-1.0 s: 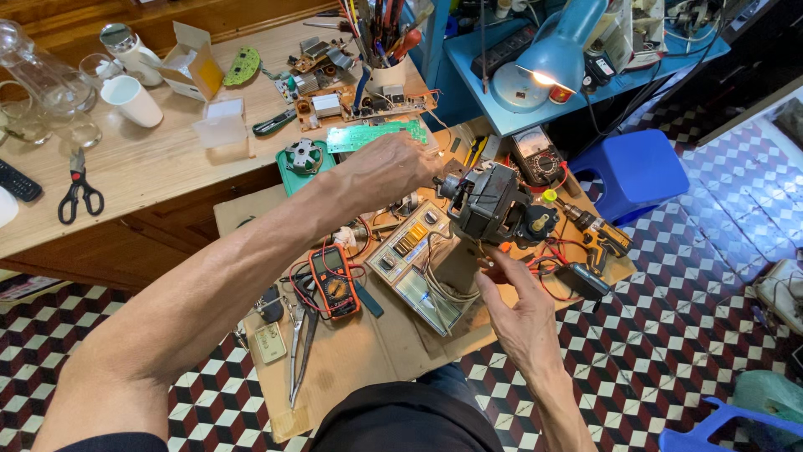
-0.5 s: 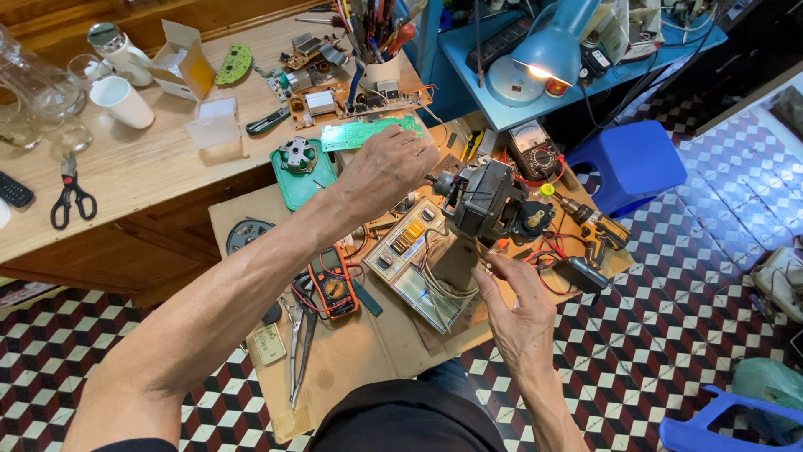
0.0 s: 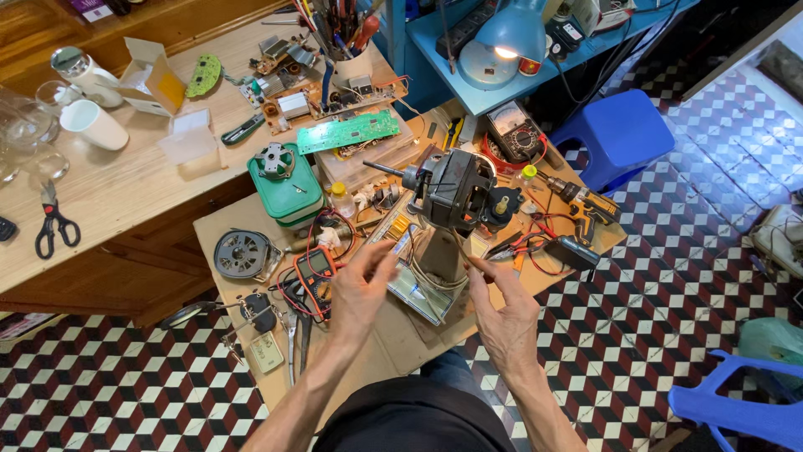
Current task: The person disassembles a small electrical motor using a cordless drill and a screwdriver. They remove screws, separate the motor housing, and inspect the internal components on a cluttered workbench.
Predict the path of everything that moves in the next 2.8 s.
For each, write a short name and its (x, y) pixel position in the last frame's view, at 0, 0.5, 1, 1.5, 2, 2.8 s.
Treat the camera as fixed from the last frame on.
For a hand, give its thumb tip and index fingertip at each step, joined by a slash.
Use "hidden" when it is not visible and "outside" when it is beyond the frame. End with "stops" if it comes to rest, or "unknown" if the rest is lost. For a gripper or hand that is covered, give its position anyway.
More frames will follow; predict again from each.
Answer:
small white tissue wad: (528, 207) (528, 207) (528, 207) (537, 215) (549, 226) hidden
left hand: (394, 258)/(391, 239) (446, 284)/(474, 284) (509, 293)/(504, 272) (526, 309)/(516, 295) (526, 225)/(517, 214) (480, 271)/(426, 282)
right hand: (471, 276)/(474, 261) (523, 305)/(507, 289) (581, 271)/(565, 266) (531, 215)/(532, 211) (561, 225)/(554, 228) (490, 205)/(480, 198)

